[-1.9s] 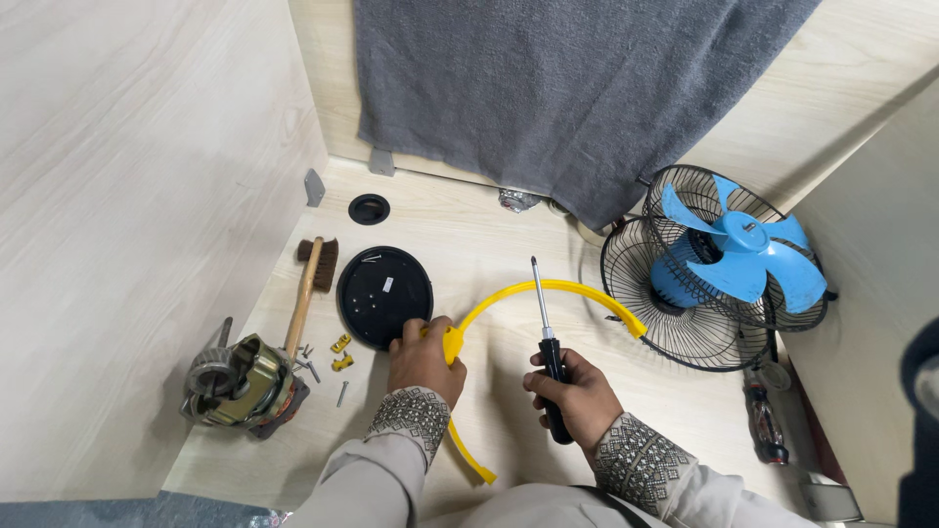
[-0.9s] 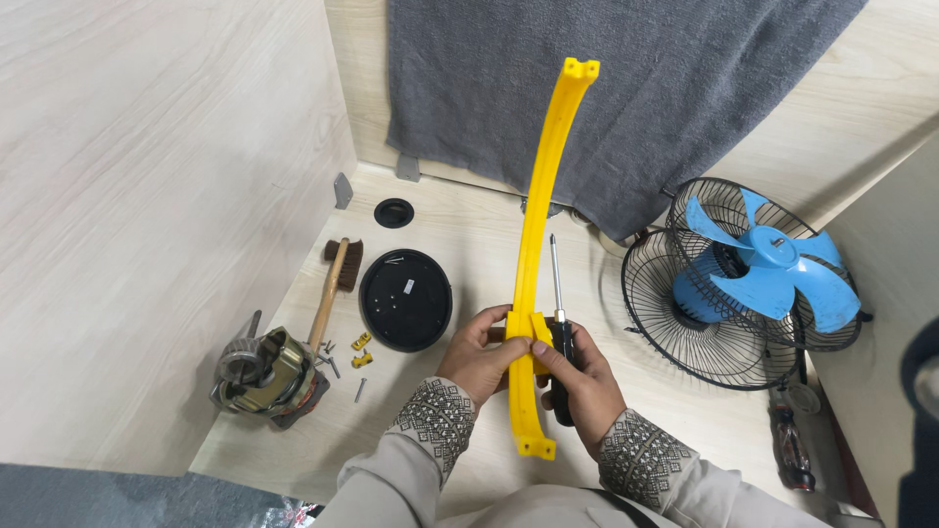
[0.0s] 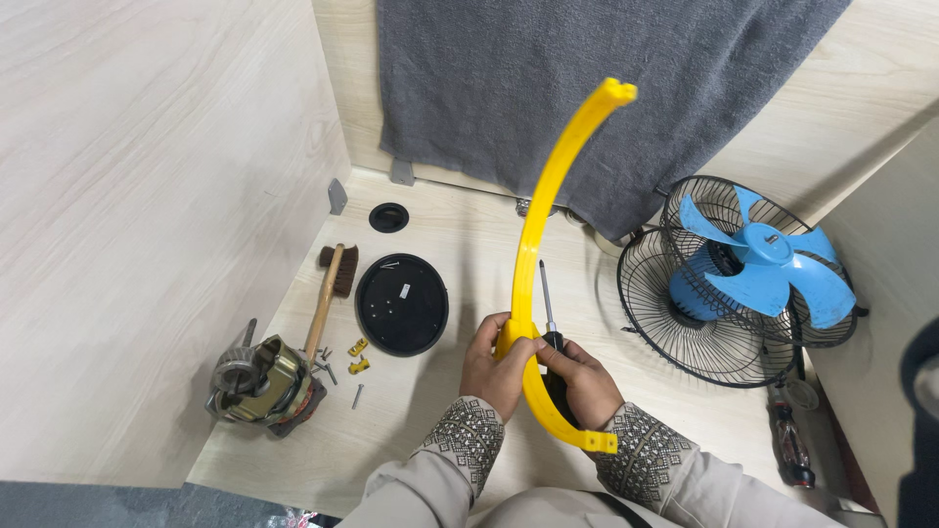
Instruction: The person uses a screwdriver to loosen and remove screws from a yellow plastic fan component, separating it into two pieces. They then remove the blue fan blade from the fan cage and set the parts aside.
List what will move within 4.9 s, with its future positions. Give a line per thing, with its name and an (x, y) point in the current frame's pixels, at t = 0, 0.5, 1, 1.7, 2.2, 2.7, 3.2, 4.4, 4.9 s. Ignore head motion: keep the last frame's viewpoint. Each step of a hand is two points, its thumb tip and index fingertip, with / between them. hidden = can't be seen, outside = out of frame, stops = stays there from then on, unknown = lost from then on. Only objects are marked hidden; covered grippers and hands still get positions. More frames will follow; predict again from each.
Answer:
yellow curved plastic bracket: (524, 279) (512, 254) (506, 228) (517, 246) (521, 246) (556, 257) (532, 259) (472, 283) (444, 287)
black-handled screwdriver: (553, 340) (559, 304) (567, 304) (563, 331) (578, 320) (606, 330) (589, 341) (509, 357) (571, 371)
yellow plastic clamp half: (534, 336) (532, 307) (539, 307) (549, 326) (523, 331) (421, 291) (443, 285) (427, 306) (427, 306)
yellow plastic clamp half: (506, 339) (495, 303) (501, 299) (523, 341) (511, 312) (441, 304) (403, 299) (392, 321) (392, 321)
left hand: (534, 341)/(520, 319) (516, 301)/(507, 284) (518, 287)/(511, 262) (519, 319)/(520, 303) (522, 301)/(520, 304) (447, 297)/(408, 281) (427, 302)/(396, 279) (405, 356)/(403, 349) (355, 344)/(362, 354)
right hand: (539, 338)/(529, 346) (534, 306)/(538, 313) (530, 333)/(542, 312) (544, 366)/(538, 339) (547, 356)/(548, 335) (575, 359)/(580, 341) (557, 363)/(564, 351) (501, 378)/(503, 344) (559, 383)/(568, 352)

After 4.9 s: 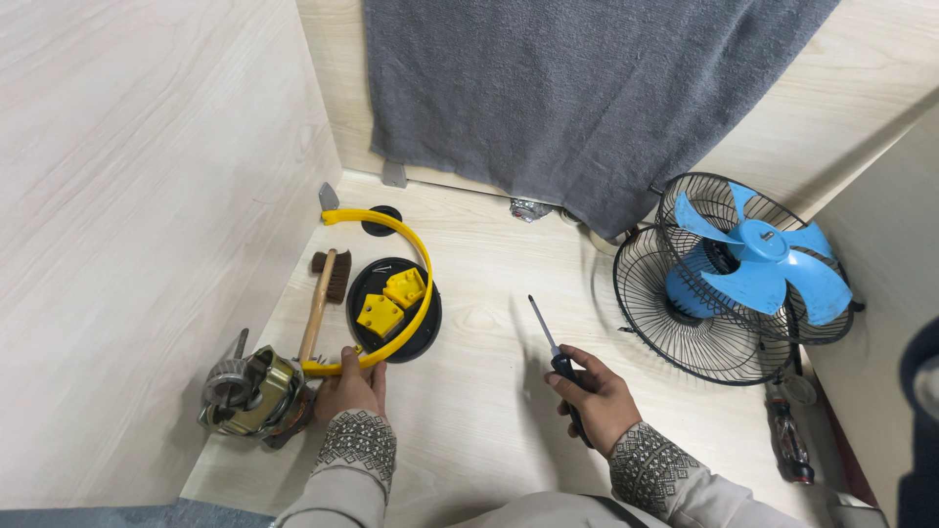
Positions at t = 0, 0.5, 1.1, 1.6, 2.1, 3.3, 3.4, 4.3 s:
yellow curved plastic bracket: (428, 290) (414, 296) (471, 300) stops
black-handled screwdriver: (563, 368) (610, 367) (730, 369) (737, 370) (728, 377) (739, 485) (736, 494) hidden
blue fan blade: (760, 243) (760, 243) (760, 243) (760, 243) (764, 189) (683, 350) (687, 356) (688, 362)
black wire fan cage with blue motor housing: (738, 264) (738, 264) (738, 264) (721, 212) outside (695, 374) (701, 381) (830, 424)
left hand: (346, 346)/(354, 357) (378, 351)/(323, 362) (606, 253)/(558, 258) (583, 255)/(572, 244) (580, 271)/(576, 261) (586, 408)/(573, 374) (585, 408)/(571, 375) (680, 367)/(667, 292)
right hand: (552, 381)/(561, 350) (594, 379)/(596, 353) (697, 346)/(701, 362) (706, 348)/(706, 360) (691, 363)/(691, 367) (733, 427)/(736, 403) (721, 434)/(728, 400) (730, 434)/(730, 401)

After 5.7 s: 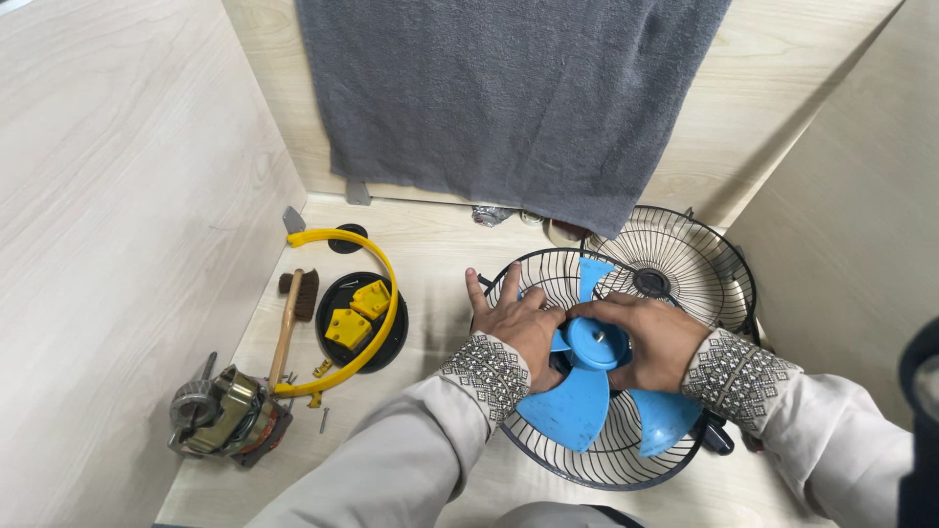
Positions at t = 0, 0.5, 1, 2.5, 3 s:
blue fan blade: (596, 340) (599, 340) (629, 314) (697, 235) (658, 265)
left hand: (561, 386)/(556, 318) (554, 387)/(560, 321) (534, 301)/(496, 246) (580, 356)/(576, 346) (580, 359)/(577, 348)
right hand: (602, 394)/(565, 306) (602, 391)/(561, 301) (623, 352)/(622, 273) (678, 245)/(724, 227) (657, 267)/(692, 241)

